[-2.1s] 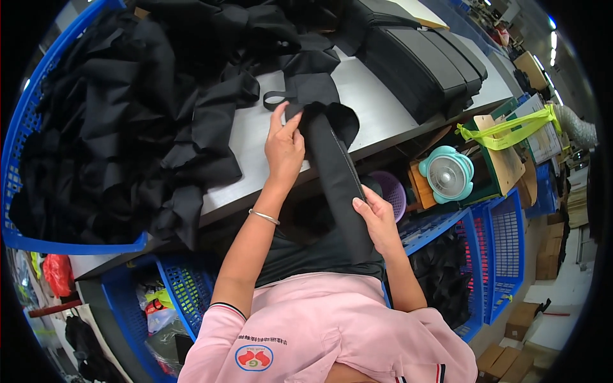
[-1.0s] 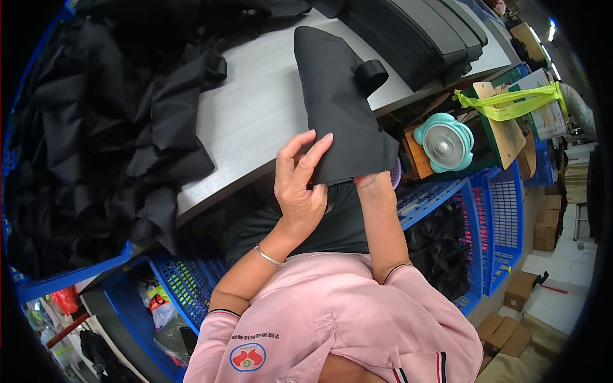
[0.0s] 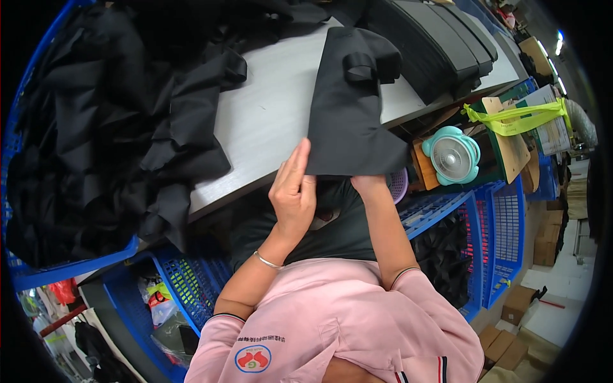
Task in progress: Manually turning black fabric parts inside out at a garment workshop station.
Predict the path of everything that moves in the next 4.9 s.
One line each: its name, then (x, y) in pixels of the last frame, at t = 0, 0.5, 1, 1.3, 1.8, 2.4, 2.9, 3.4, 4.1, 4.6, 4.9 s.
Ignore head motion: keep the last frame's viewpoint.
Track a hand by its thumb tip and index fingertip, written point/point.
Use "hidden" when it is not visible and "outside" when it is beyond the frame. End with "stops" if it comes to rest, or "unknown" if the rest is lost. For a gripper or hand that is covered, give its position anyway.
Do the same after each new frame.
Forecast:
black fabric sleeve with loop: (351, 110) (339, 114) (337, 105) (339, 112) (321, 157) (324, 188) (327, 197) (322, 194) (355, 176) (467, 236) hidden
long dark padding strip: hidden hidden hidden hidden hidden (322, 147) (334, 154) hidden hidden hidden hidden
left hand: (303, 166)/(305, 139) (294, 166)/(306, 164) (326, 185)/(333, 185) (326, 190)/(336, 199) (321, 187)/(313, 164) (303, 184)/(292, 169) (302, 183)/(307, 172) (312, 190)/(302, 170) (318, 201)/(322, 192) (306, 200)/(305, 191) (310, 195)/(310, 184)
right hand: (355, 136)/(350, 123) (328, 163)/(321, 149) (306, 155)/(307, 142) (321, 170)/(321, 155) (322, 221)/(314, 205) (346, 184)/(339, 182) (350, 190)/(343, 176) (343, 190)/(348, 187) (361, 207)/(364, 189) (464, 256)/(465, 255) (430, 191)/(435, 186)

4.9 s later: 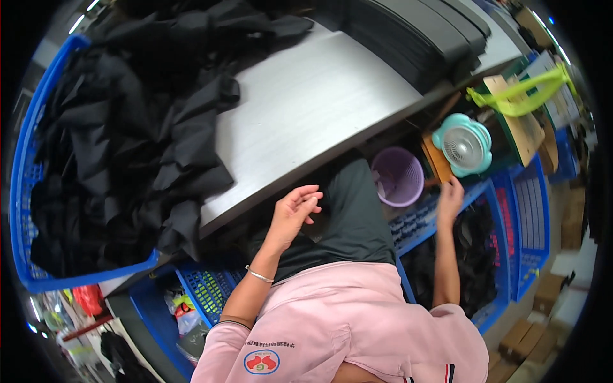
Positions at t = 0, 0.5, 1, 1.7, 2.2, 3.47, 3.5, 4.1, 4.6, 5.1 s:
black fabric sleeve with loop: (194, 129) (194, 129) (270, 89) (305, 114) (304, 124) (324, 132) (323, 133) (283, 156) (320, 170) (299, 204)
left hand: (315, 199)/(317, 188) (278, 202)/(281, 191) (262, 189)/(241, 165) (320, 153)/(322, 143) (346, 193)/(347, 185) (344, 190)/(321, 162) (341, 184)/(328, 166) (246, 104)/(258, 109) (299, 141)/(285, 127) (260, 167)/(290, 180)
right hand: (446, 184)/(451, 178) (214, 151)/(193, 139) (291, 115)/(282, 120) (318, 172)/(315, 166) (291, 153)/(287, 147) (310, 138)/(311, 128) (308, 128)/(310, 119) (303, 219)/(291, 200) (344, 141)/(337, 126) (311, 192)/(312, 190)

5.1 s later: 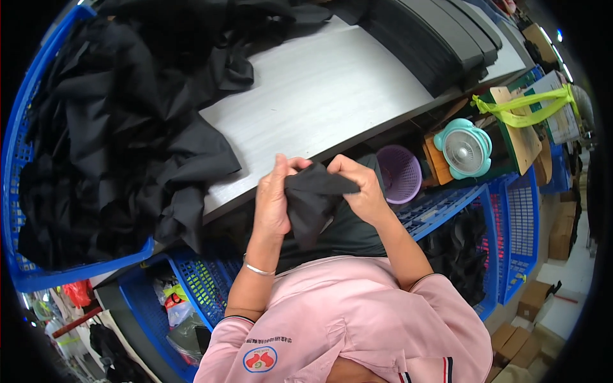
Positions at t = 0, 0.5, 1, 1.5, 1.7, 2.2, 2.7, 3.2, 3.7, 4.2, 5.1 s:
black fabric sleeve with loop: (313, 198) (315, 228) (309, 190) (275, 204) (252, 196) (270, 201) (289, 175) (281, 152) (311, 107) (315, 109) (303, 95)
left hand: (275, 157)/(304, 172) (300, 203)/(317, 195) (309, 135)/(307, 112) (285, 150)/(287, 133) (250, 136)/(258, 123) unknown
right hand: (326, 186)/(326, 184) (322, 170)/(324, 175) (316, 219)/(318, 213) (360, 190)/(361, 194) (380, 163)/(377, 162) (332, 152)/(333, 165) (347, 133)/(346, 112) (363, 147)/(380, 149) (355, 133)/(361, 123) (337, 138)/(342, 132) (359, 120)/(360, 111)

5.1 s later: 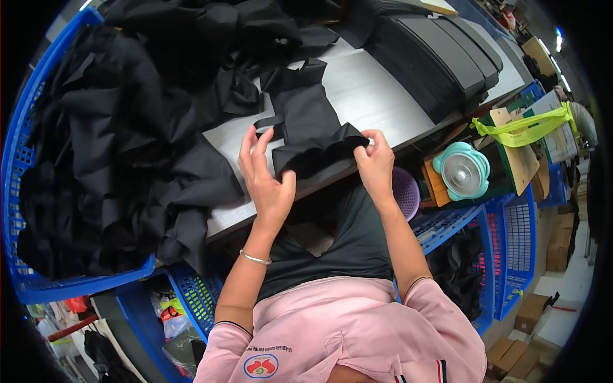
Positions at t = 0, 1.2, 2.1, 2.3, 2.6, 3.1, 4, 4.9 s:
black fabric sleeve with loop: (308, 123) (309, 115) (309, 115) (309, 115) (303, 108) (343, 128) (345, 138) (351, 145)
long dark padding strip: hidden (447, 43) (314, 189) (334, 196) (340, 198) (345, 202) (353, 210) hidden
left hand: (284, 164)/(275, 131) (338, 168)/(324, 139) (329, 189)/(332, 170) (348, 205)/(343, 186) (290, 161)/(290, 141) (338, 199)/(364, 187) (319, 201)/(318, 169) (330, 214)/(334, 183)
right hand: (362, 148)/(363, 139) (461, 72)/(463, 76) (361, 233)/(369, 216) (352, 239)/(358, 207) (361, 227)/(362, 203) (347, 180)/(350, 169) (363, 162)/(358, 152) (373, 164)/(361, 153)

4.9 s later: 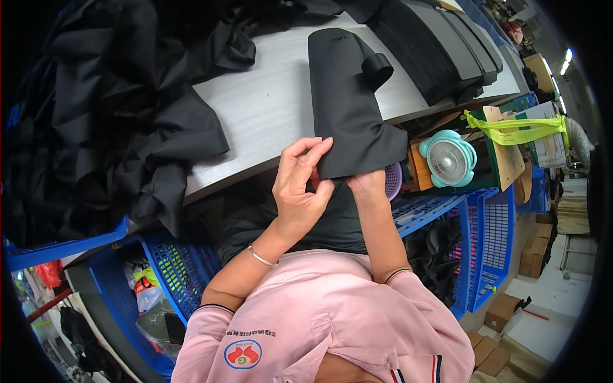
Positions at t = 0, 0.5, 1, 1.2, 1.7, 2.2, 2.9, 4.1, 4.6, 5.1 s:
black fabric sleeve with loop: (350, 107) (352, 104) (349, 103) (346, 102) (329, 93) (325, 94) (344, 119) (332, 206) (351, 188) (398, 173)
long dark padding strip: hidden hidden hidden hidden hidden hidden hidden (346, 152) (364, 132) (398, 137)
left hand: (320, 176)/(329, 141) (312, 174)/(316, 142) (312, 172)/(311, 143) (303, 168)/(305, 143) (286, 162)/(286, 148) (298, 155)/(298, 138) (319, 194)/(319, 173) (297, 182)/(303, 169) (314, 156)/(326, 159) (365, 148)/(367, 150)
right hand: (367, 132)/(355, 121) (347, 136)/(354, 122) (335, 141)/(341, 131) (332, 140)/(335, 131) (314, 167)/(316, 143) (318, 160)/(309, 142) (309, 183)/(314, 163) (351, 197)/(346, 195) (363, 182)/(354, 165) (393, 176)/(388, 164)

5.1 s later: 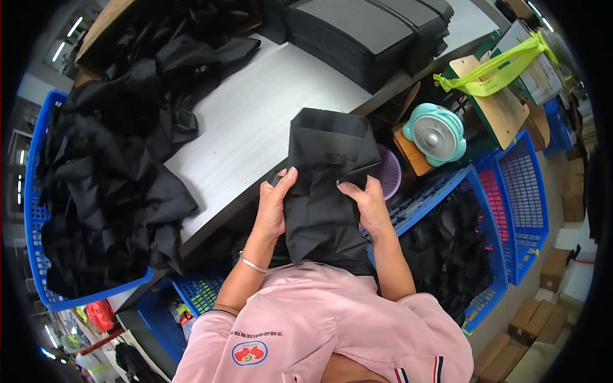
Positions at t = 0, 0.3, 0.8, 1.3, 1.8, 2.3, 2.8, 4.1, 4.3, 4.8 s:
black fabric sleeve with loop: (326, 187) (316, 197) (269, 197) (260, 192) (249, 174) (275, 157) (276, 152) (263, 162) (269, 161) (373, 188)
long dark padding strip: (330, 146) (321, 162) (253, 155) (241, 151) hidden hidden hidden hidden hidden hidden
left hand: (292, 172)/(299, 172) (281, 170)/(297, 172) (245, 199)/(221, 184) (254, 199)/(225, 178) (238, 179)/(225, 160) (259, 166)/(259, 153) (295, 148)/(289, 120) (280, 189)/(280, 149) (285, 189)/(285, 149) (253, 184)/(252, 167)
right hand: (338, 185)/(336, 174) (330, 184)/(321, 168) (279, 195)/(274, 188) (266, 190)/(272, 185) (259, 169)/(262, 170) (291, 153)/(303, 158) (312, 211)/(311, 211) (292, 90)/(294, 88) (312, 145)/(313, 146) (382, 216)/(383, 208)

